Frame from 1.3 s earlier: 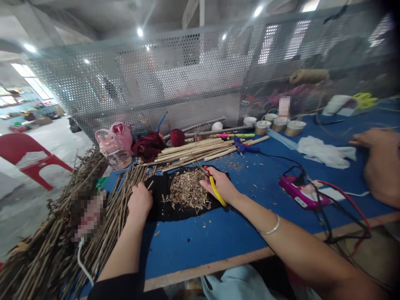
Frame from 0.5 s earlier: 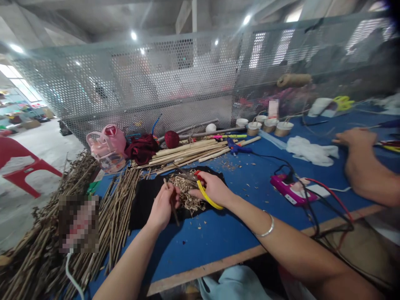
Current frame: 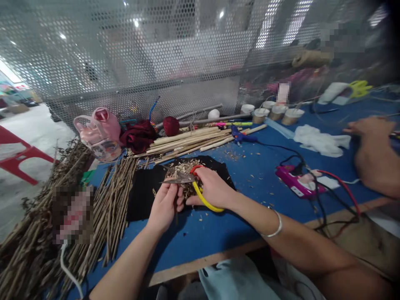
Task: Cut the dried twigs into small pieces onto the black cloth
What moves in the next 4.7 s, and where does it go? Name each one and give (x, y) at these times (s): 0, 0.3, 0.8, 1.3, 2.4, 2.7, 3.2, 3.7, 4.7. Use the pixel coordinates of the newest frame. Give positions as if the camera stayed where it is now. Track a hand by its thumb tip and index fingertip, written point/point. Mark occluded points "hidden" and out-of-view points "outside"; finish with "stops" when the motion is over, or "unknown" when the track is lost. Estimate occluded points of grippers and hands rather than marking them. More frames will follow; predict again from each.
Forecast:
short dried twig: (176, 204) (184, 202) (189, 203) (188, 202) (187, 201) (190, 206) (187, 209) (173, 191) (185, 199)
left hand: (178, 181)/(178, 188) (183, 184)/(186, 189) (183, 186)/(188, 192) (181, 186)/(187, 193) (184, 186)/(184, 187) (185, 186)/(186, 193) (181, 184)/(182, 192) (175, 182)/(176, 188) (183, 186)/(181, 189)
right hand: (187, 204)/(193, 180) (187, 212)/(192, 181) (185, 211)/(192, 186) (183, 211)/(194, 191) (184, 214)/(192, 184) (184, 207)/(193, 185) (184, 203)/(195, 187) (185, 197)/(197, 188) (183, 203)/(193, 186)

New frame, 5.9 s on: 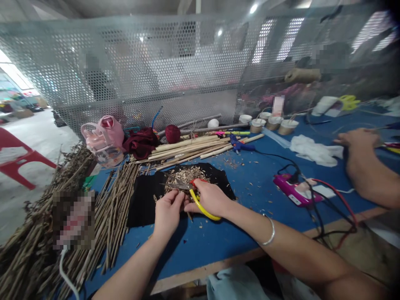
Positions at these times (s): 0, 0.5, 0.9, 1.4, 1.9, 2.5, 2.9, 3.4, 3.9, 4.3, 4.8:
scissors with yellow and red handles: (191, 189) (190, 192) (189, 193) (190, 190) (190, 191) (188, 192) (189, 191) (188, 190) (210, 158) (215, 163) (216, 163)
short dried twig: (187, 208) (185, 208) (185, 210) (185, 211) (182, 206) (183, 208) (183, 207) (184, 211) (152, 175) (150, 175) (147, 174)
left hand: (187, 193)/(188, 195) (185, 196)/(188, 196) (185, 195)/(186, 200) (187, 196)/(190, 193) (184, 193)/(189, 196) (181, 193)/(187, 200) (183, 194)/(188, 203) (182, 193)/(185, 200) (161, 173)/(161, 170) (165, 178)/(166, 177) (151, 182)/(148, 182)
right hand: (185, 209)/(195, 191) (184, 205)/(195, 193) (184, 202)/(195, 196) (184, 202)/(197, 195) (185, 213)/(193, 191) (183, 207)/(194, 194) (183, 210)/(194, 192) (184, 206)/(196, 193) (202, 163)/(208, 165) (208, 164)/(213, 170) (209, 164)/(213, 170)

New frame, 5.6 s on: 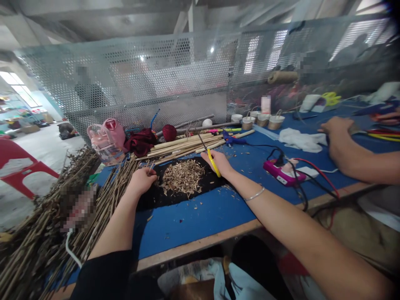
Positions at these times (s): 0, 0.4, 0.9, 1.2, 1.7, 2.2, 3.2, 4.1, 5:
scissors with yellow and red handles: (209, 153) (208, 154) (201, 160) (198, 168) (200, 169) (197, 173) (198, 180) (193, 183) (201, 166)
short dried twig: (151, 169) (159, 180) (151, 169) (151, 166) (156, 169) (162, 169) (163, 168) (164, 169) (161, 169)
left hand: (156, 176)/(155, 176) (158, 189)/(158, 187) (161, 175)/(158, 176) (164, 167)/(161, 168) (167, 169)/(165, 171) (172, 171)/(170, 174) (172, 173)/(170, 175) (174, 175)/(165, 178) (166, 175)/(164, 175)
right hand: (201, 154)/(208, 161) (201, 156)/(208, 162) (195, 165)/(203, 164) (193, 179)/(203, 175) (196, 175)/(208, 181) (192, 166)/(205, 188) (191, 169)/(204, 192) (185, 173)/(201, 194) (197, 155)/(204, 175)

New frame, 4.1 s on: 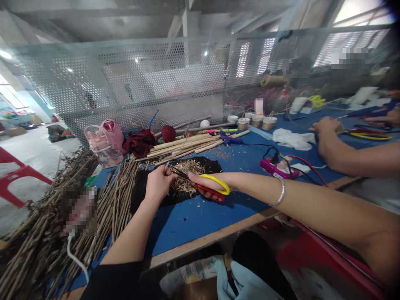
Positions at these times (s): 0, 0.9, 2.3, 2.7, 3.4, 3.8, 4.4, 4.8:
scissors with yellow and red handles: (196, 181) (204, 164) (204, 154) (200, 156) (197, 162) (191, 171) (191, 173) (189, 174)
short dried twig: (166, 169) (163, 169) (191, 188) (169, 172) (174, 173) (183, 179) stops
left hand: (176, 175)/(168, 177) (168, 175)/(166, 175) (196, 193)/(195, 193) (177, 173)/(177, 174) (177, 167)/(177, 170) (180, 169)/(183, 173) (185, 173)/(186, 175) (183, 172)/(184, 174)
right hand: (189, 172)/(204, 192) (199, 154)/(206, 174) (198, 161)/(204, 165) (193, 162)/(199, 166) (196, 167)/(202, 168) (189, 188)/(192, 169) (186, 189)/(192, 173) (185, 187)/(193, 174)

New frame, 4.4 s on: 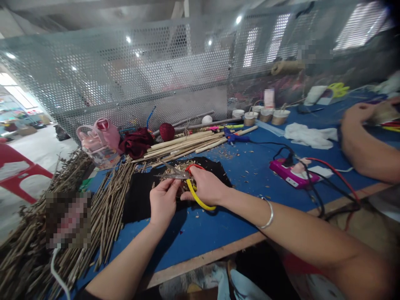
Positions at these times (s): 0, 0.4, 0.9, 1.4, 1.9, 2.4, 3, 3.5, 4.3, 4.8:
short dried twig: (179, 187) (179, 189) (181, 194) (176, 193) (178, 187) (179, 190) (180, 190) (181, 189) (181, 190) (182, 195)
left hand: (180, 180)/(182, 181) (178, 179)/(180, 180) (177, 178)/(180, 184) (174, 176)/(175, 176) (180, 180)/(181, 178) (181, 182)/(183, 179) (180, 182)/(182, 180) (182, 183)/(186, 181) (180, 180)/(181, 179) (184, 183)/(186, 191)
right hand: (181, 197)/(190, 178) (180, 195)/(190, 179) (183, 188)/(193, 179) (182, 187)/(194, 179) (182, 192)/(190, 177) (181, 197)/(189, 174) (181, 192)/(191, 177) (179, 194)/(189, 176) (184, 186)/(195, 174) (183, 191)/(193, 175)

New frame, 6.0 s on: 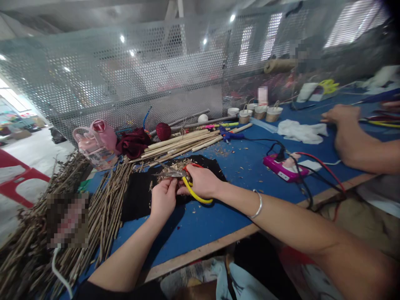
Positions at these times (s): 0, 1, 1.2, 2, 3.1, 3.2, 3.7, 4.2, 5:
left hand: (178, 179)/(183, 181) (177, 177)/(178, 178) (178, 177)/(179, 181) (177, 176)/(173, 182) (178, 179)/(180, 176) (178, 179)/(179, 175) (178, 178)/(177, 180) (176, 177)/(173, 179) (177, 177)/(173, 181)
right hand: (179, 193)/(187, 174) (179, 194)/(187, 173) (178, 193)/(187, 174) (179, 184)/(190, 176) (176, 190)/(185, 174) (177, 190)/(186, 174) (178, 189)/(187, 175) (178, 194)/(185, 173) (177, 192)/(186, 176)

